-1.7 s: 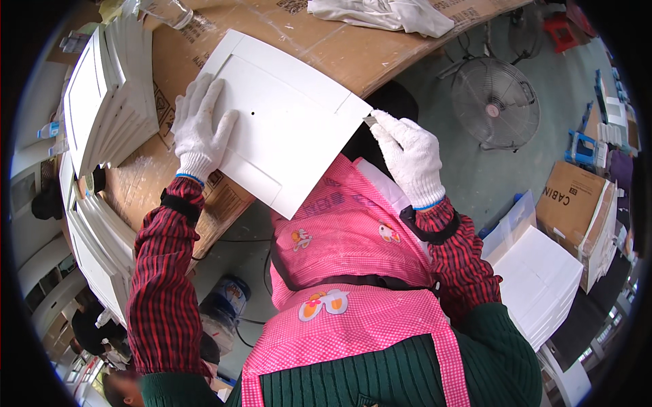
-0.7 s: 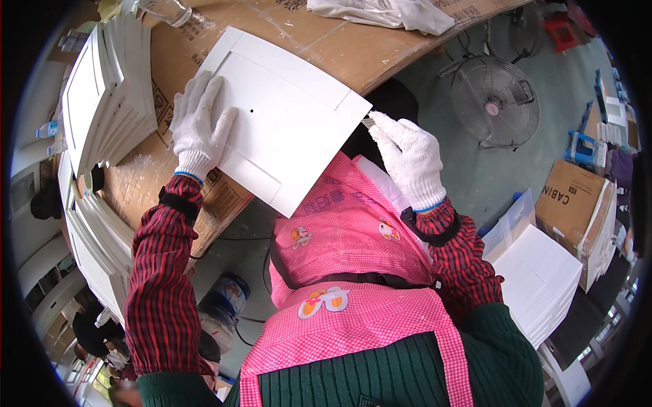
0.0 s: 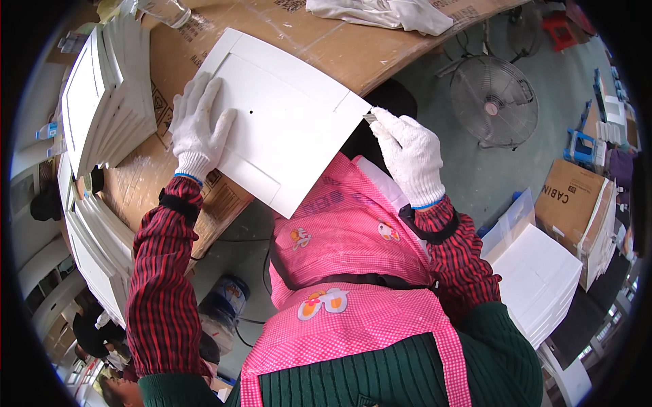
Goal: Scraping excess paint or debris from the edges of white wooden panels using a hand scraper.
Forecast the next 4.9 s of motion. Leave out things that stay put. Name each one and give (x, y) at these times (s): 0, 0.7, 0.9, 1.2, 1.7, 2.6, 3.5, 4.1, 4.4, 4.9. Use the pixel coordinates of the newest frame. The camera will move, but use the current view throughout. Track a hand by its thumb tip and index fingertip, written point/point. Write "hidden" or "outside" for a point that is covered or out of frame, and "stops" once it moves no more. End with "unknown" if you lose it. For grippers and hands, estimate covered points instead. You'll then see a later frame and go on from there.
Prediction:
small metal scraper blade: (369, 118) (366, 119) (366, 122) (366, 121) (367, 120) (366, 116) (341, 110) (292, 182) (299, 171) (339, 117)
right hand: (375, 129)/(377, 112) (374, 131)/(375, 112) (374, 132)/(374, 113) (374, 132)/(375, 114) (374, 129)/(375, 113) (370, 127)/(371, 110) (341, 127)/(340, 114) (318, 171)/(311, 159) (315, 176)/(305, 163) (343, 137)/(340, 119)

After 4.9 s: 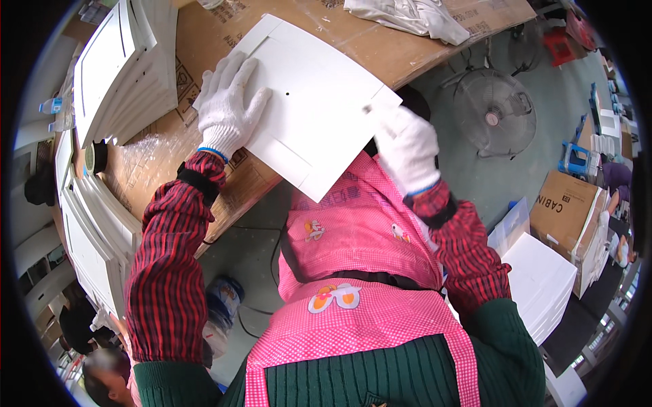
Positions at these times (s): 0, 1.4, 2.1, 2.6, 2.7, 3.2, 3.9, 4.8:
white wooden panel: (305, 102) (304, 97) (309, 89) stops
small metal scraper blade: (367, 109) (319, 173) (347, 152) (349, 150) (341, 159) (343, 157) (338, 163) (340, 178)
right hand: (370, 127)/(367, 111) (333, 182)/(323, 167) (357, 164)/(351, 148) (353, 165)/(350, 149) (349, 169)/(346, 152) (349, 171)/(344, 158) (350, 169)/(344, 155) (356, 171)/(347, 160)

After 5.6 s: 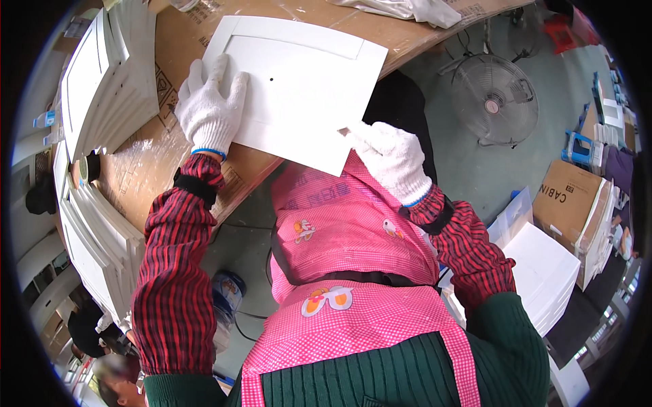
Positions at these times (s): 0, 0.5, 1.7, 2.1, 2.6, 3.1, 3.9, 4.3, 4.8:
white wooden panel: (288, 88) (287, 93) (286, 96) stops
small metal scraper blade: (343, 131) (361, 79) (393, 34) (389, 65) stops
right hand: (349, 153)/(341, 141) (371, 96)/(369, 87) (400, 37)/(398, 30) (395, 64)/(394, 71) (393, 68)/(394, 67) stops

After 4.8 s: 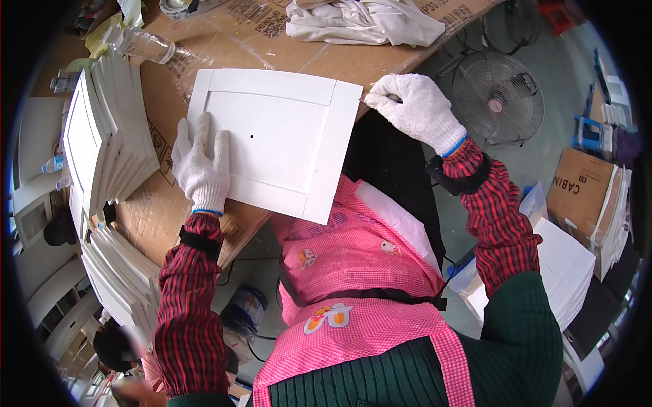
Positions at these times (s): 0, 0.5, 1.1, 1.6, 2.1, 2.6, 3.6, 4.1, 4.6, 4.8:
white wooden panel: (270, 140) (270, 140) (270, 141) (270, 140) (270, 140) (270, 141) (282, 127) (296, 185) (279, 181) (242, 185)
small metal scraper blade: (364, 100) (364, 102) (363, 87) (361, 87) (360, 90) (357, 92) (384, 97) (398, 99) (403, 129) (400, 156)
left hand: (222, 136)/(204, 116) (222, 136)/(205, 116) (223, 136)/(205, 116) (222, 136)/(204, 116) (223, 136)/(205, 116) (223, 136)/(205, 117) (212, 135)/(211, 115) (264, 230)/(245, 197) (239, 267)/(216, 246) (207, 248)/(221, 243)
right hand: (369, 99)/(375, 96) (367, 101)/(376, 101) (367, 87)/(376, 87) (363, 88)/(374, 88) (364, 89)/(375, 88) (358, 90)/(371, 94) (355, 69)/(345, 60) (381, 114)/(371, 109) (401, 133)/(384, 142) (401, 132)/(374, 153)

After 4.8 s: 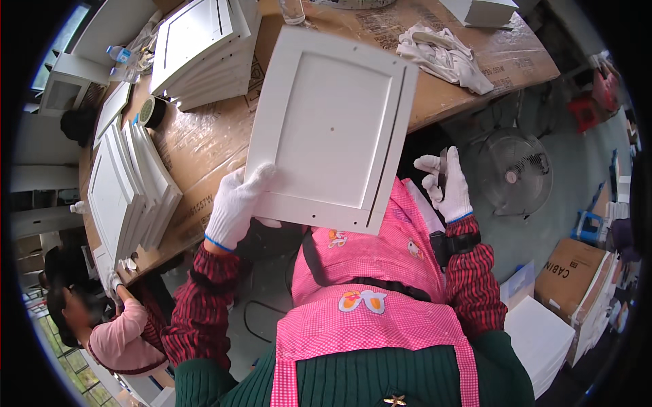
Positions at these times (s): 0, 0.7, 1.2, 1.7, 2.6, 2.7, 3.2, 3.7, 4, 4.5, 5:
white wooden panel: (332, 129) (306, 143) (309, 145) (310, 142) (309, 138) (309, 138) (308, 138) (307, 139) (311, 138) (307, 140) (305, 143)
small metal scraper blade: (443, 166) (376, 119) (362, 109) (360, 105) (322, 168) (310, 191) (309, 190) (317, 180) (325, 161) (337, 130) (349, 103)
left hand: (272, 166)/(276, 177) (259, 140)/(242, 119) (265, 140)/(247, 117) (265, 137)/(249, 115) (269, 134)/(249, 115) (268, 134)/(248, 115) (267, 134)/(247, 115) (262, 137)/(246, 116) stops
right hand: (449, 147)/(424, 159) (382, 123)/(383, 115) (364, 113)/(367, 103) (364, 111)/(365, 106) (331, 179)/(326, 161) (325, 192)/(319, 173) (320, 190)/(319, 176) (337, 171)/(328, 160) (384, 86)/(386, 86) (383, 83)/(383, 79) (360, 114)/(357, 110)

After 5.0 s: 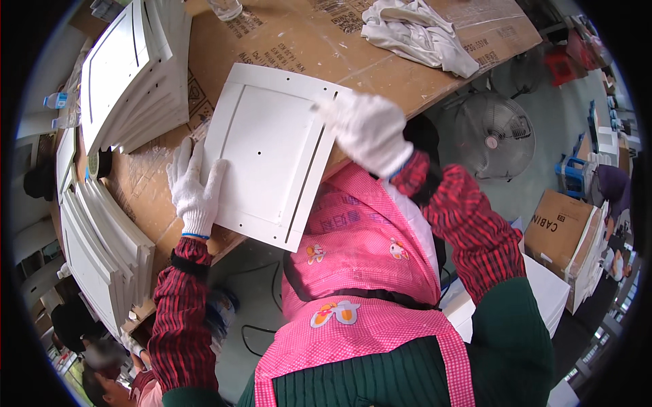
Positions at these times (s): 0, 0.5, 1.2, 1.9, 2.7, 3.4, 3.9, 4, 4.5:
white wooden panel: (270, 155) (273, 152) (279, 149) (275, 147) (309, 116) (273, 155) stops
small metal scraper blade: (315, 107) (309, 134) hidden hidden (419, 193) (381, 129) (331, 115) (328, 127) hidden
right hand: (331, 120)/(326, 114) (326, 141)/(312, 135) (370, 70)/(361, 59) (311, 188)/(309, 187) (418, 173)/(401, 177) (389, 139)/(385, 128) (345, 127)/(333, 109) (346, 139)/(331, 121) (348, 130)/(332, 116)

